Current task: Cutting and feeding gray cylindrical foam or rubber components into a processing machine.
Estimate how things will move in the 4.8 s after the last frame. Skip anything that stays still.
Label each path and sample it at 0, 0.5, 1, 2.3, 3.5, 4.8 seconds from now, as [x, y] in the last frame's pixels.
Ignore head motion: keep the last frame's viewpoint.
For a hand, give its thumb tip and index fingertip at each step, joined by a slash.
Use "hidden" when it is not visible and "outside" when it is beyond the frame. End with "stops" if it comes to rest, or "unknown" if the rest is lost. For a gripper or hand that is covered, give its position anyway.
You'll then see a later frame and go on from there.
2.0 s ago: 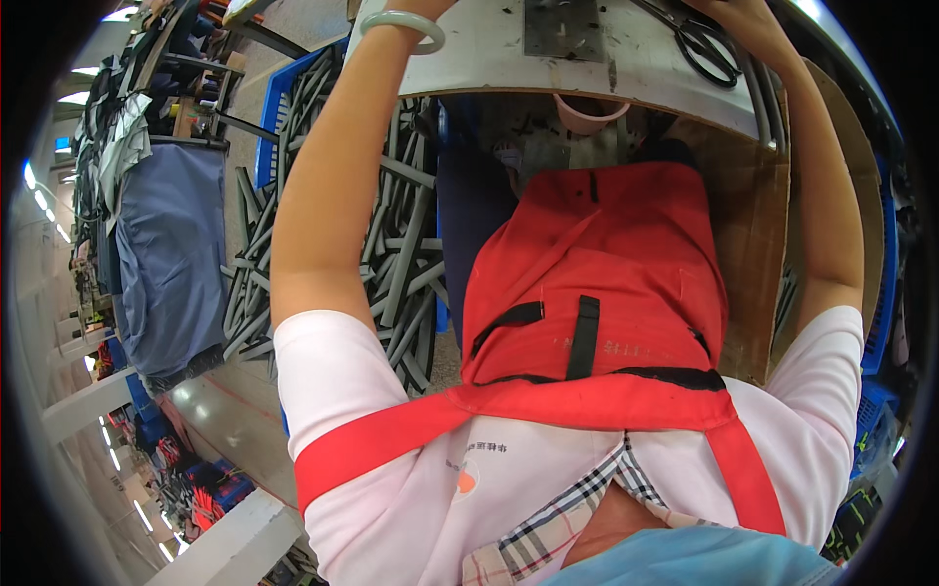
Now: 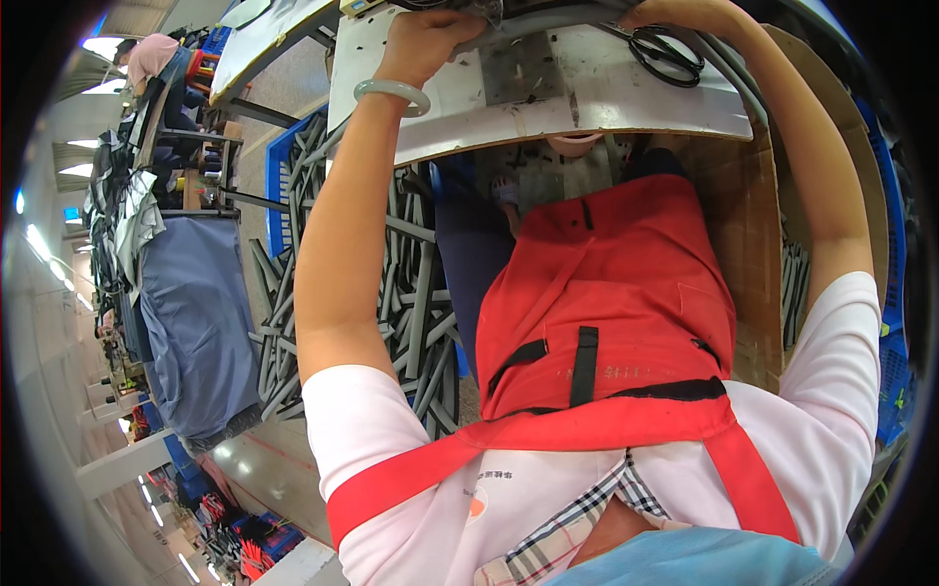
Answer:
bunch of gray tubular strips: hidden hidden hidden [542, 254] [679, 206] [615, 17]
chain of linked gray tubular strips: [455, 47] [455, 48] [379, 149] [421, 241] [403, 257] [477, 53]
left hand: [476, 26]/[476, 23] [465, 24]/[463, 24] [387, 122]/[384, 122] [604, 247]/[600, 246] [556, 253]/[553, 249] [484, 34]/[481, 33]

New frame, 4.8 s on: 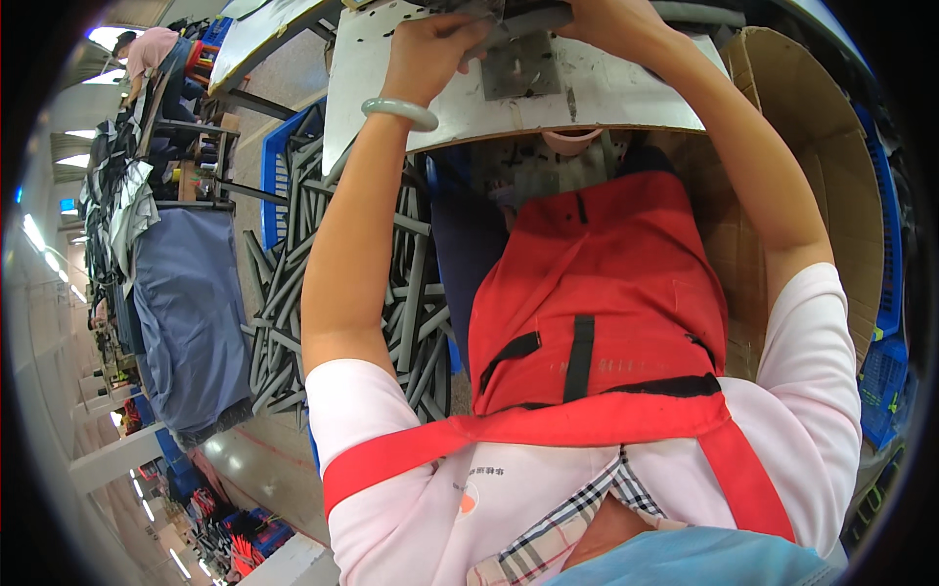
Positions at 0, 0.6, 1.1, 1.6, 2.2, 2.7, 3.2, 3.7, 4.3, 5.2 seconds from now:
bunch of gray tubular strips: [616, 15] [620, 24] [652, 47] [610, 150] [677, 137] [615, 167] [591, 194] [647, 65] [632, 33] [579, 146]
chain of linked gray tubular strips: [477, 47] [476, 53] hidden hidden [491, 168] [503, 194] [460, 204] [496, 87] [477, 60] [560, 99]
left hand: [484, 27]/[481, 27] [487, 28]/[486, 34] [462, 22]/[462, 32] [518, 129]/[514, 148] [522, 170]/[522, 165] [517, 181]/[514, 190] [502, 162]/[512, 182] [506, 75]/[498, 70] [497, 39]/[491, 40] [565, 59]/[558, 62]
right hand: [558, 27]/[554, 4] [563, 41]/[559, 10] [567, 58]/[567, 26] [533, 192]/[517, 166] [626, 110]/[630, 104] [576, 177]/[566, 160] [545, 197]/[540, 154] [591, 86]/[588, 51] [575, 52]/[558, 8] [488, 196]/[483, 189]

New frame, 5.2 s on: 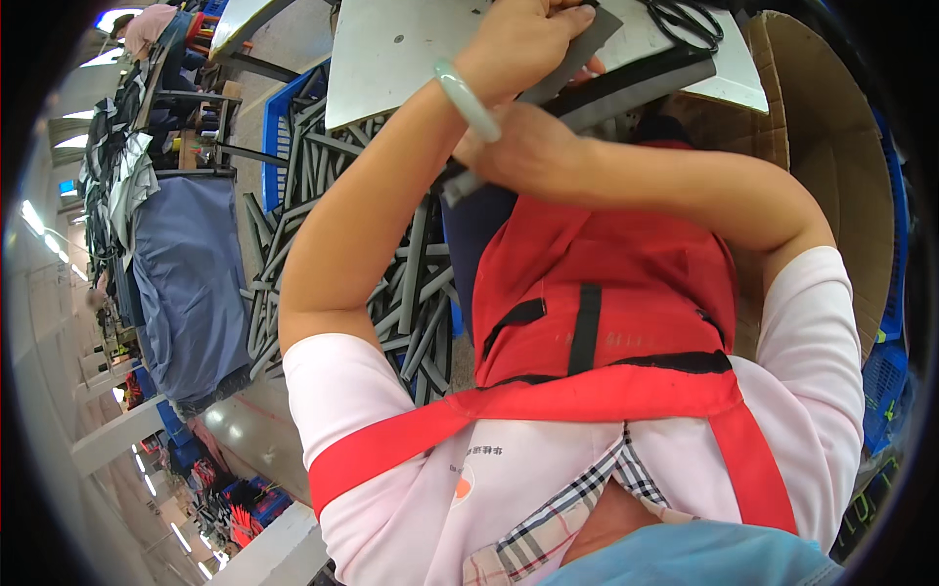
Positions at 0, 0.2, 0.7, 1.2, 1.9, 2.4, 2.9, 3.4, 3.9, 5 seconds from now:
bunch of gray tubular strips: [594, 105] [650, 54] outside outside outside outside outside [694, 14] [800, 183] hidden
bunch of gray tubular strips: hidden hidden hidden hidden hidden hidden hidden [407, 78] [406, 109] [468, 140]
chain of linked gray tubular strips: [575, 56] [474, 104] [493, 30] [466, 34] [469, 17] [470, 6] outside hidden hidden hidden
left hand: [582, 16]/[575, 20] [502, 66]/[502, 83] [513, 10]/[506, 10] [512, 3]/[515, 6] outside outside outside [438, 23]/[447, 23] [415, 57]/[419, 61] [490, 80]/[493, 83]
right hand: [497, 152]/[492, 144] [592, 61]/[578, 35] [635, 19]/outside [633, 16]/outside [621, 4]/outside outside outside [690, 41]/[701, 15] unknown

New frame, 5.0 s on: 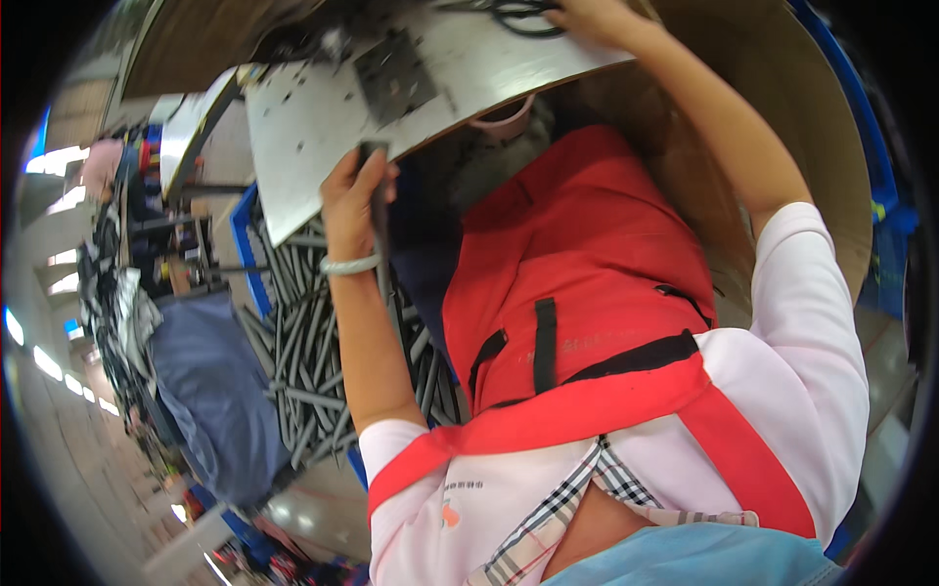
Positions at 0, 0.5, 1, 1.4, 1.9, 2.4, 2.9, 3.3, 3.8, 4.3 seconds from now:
black-handled scissors: [514, 12] [458, 168] [473, 181] [473, 171] [510, 39] [520, 12] stops
bunch of gray tubular strips: [380, 220] [391, 231] [407, 240] [409, 232] [414, 235] [501, 168] [511, 223] [473, 46] [456, 17] outside
chain of linked gray tubular strips: hidden hidden hidden hidden hidden [336, 295] [308, 297] [265, 256] [353, 100] [346, 90]
left hand: [375, 161]/[382, 159] [394, 184]/[404, 177] [422, 191]/[430, 178] [420, 184]/[429, 171] [426, 180]/[428, 167] [447, 228]/[444, 220] [467, 233]/[479, 228] [359, 122]/[361, 113] [352, 85]/[353, 82] [347, 66]/[353, 61]
right hand: [550, 19]/[537, 1] [503, 201]/[498, 142] [520, 211]/[515, 162] [512, 197]/[507, 159] [542, 24]/outside [555, 96]/[542, 83] [506, 240]/[474, 200] [444, 81]/[415, 52] [420, 54]/[399, 33] [409, 28]/[394, 13]

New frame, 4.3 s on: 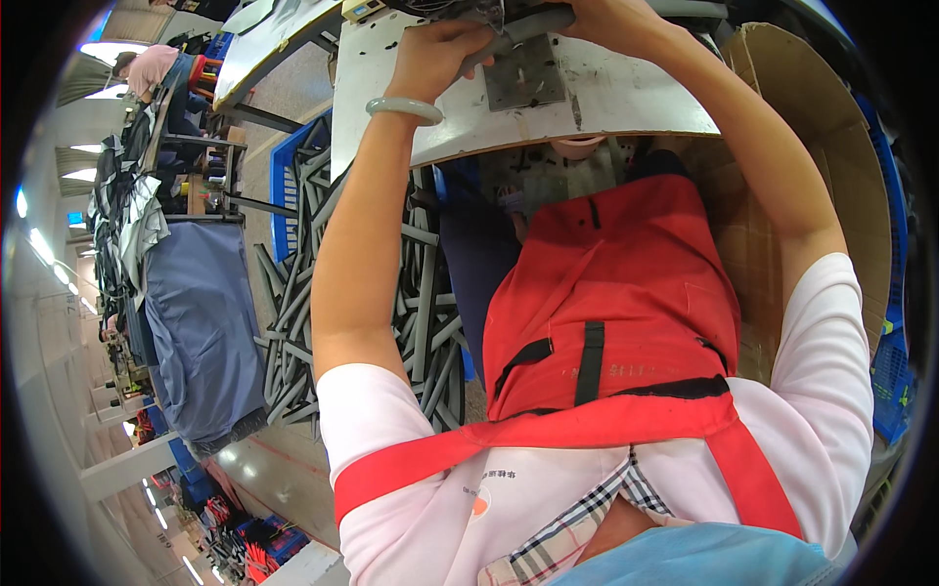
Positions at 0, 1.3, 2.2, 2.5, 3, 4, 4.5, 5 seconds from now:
bunch of gray tubular strips: [609, 12] [621, 71] [584, 17] [597, 62] [612, 138] [656, 93] [621, 31] [597, 13]
chain of linked gray tubular strips: [475, 59] [471, 120] [459, 68] [454, 76] [607, 84] [488, 151] [495, 67] [472, 49]
left hand: [488, 36]/[490, 34] [509, 86]/[514, 90] [474, 34]/[486, 34] [477, 24]/[487, 26] [588, 62]/[582, 65] [506, 128]/[508, 125] [501, 56]/[494, 54] [479, 31]/[481, 38]
right hand: [563, 27]/[551, 6] [593, 113]/[586, 56] [562, 48]/[567, 5] [567, 43]/[575, 2] [477, 194]/[462, 182] [648, 124]/[645, 79] [599, 61]/[593, 7] [588, 36]/[583, 0]

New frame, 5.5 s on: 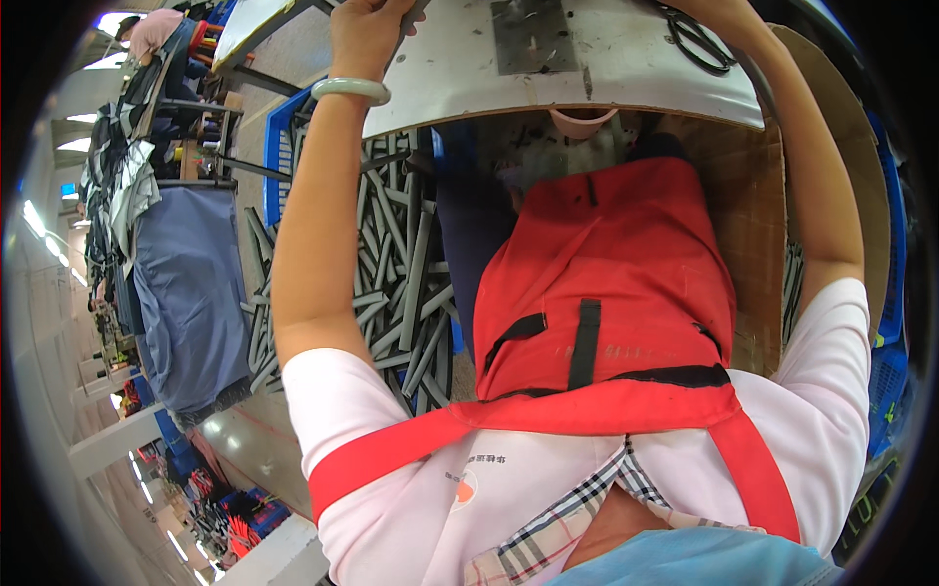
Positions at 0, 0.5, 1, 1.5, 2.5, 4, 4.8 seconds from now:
bunch of gray tubular strips: [616, 47] [613, 118] [670, 36] [669, 11] [682, 17] [681, 60] [693, 22]
chain of linked gray tubular strips: [411, 18] [440, 47] [473, 84] [483, 33] [463, 20] [493, 99] [482, 39]
left hand: outside/[439, 5] [531, 85]/[532, 93] [492, 66]/[495, 72] [498, 21]/[493, 17] [486, 0]/outside [514, 118]/[497, 80] [482, 28]/[479, 26]
right hand: [643, 9]/outside [562, 138]/[544, 115] [660, 69]/[657, 12] [648, 32]/outside [639, 8]/outside [679, 94]/[669, 34] [676, 40]/[682, 23]

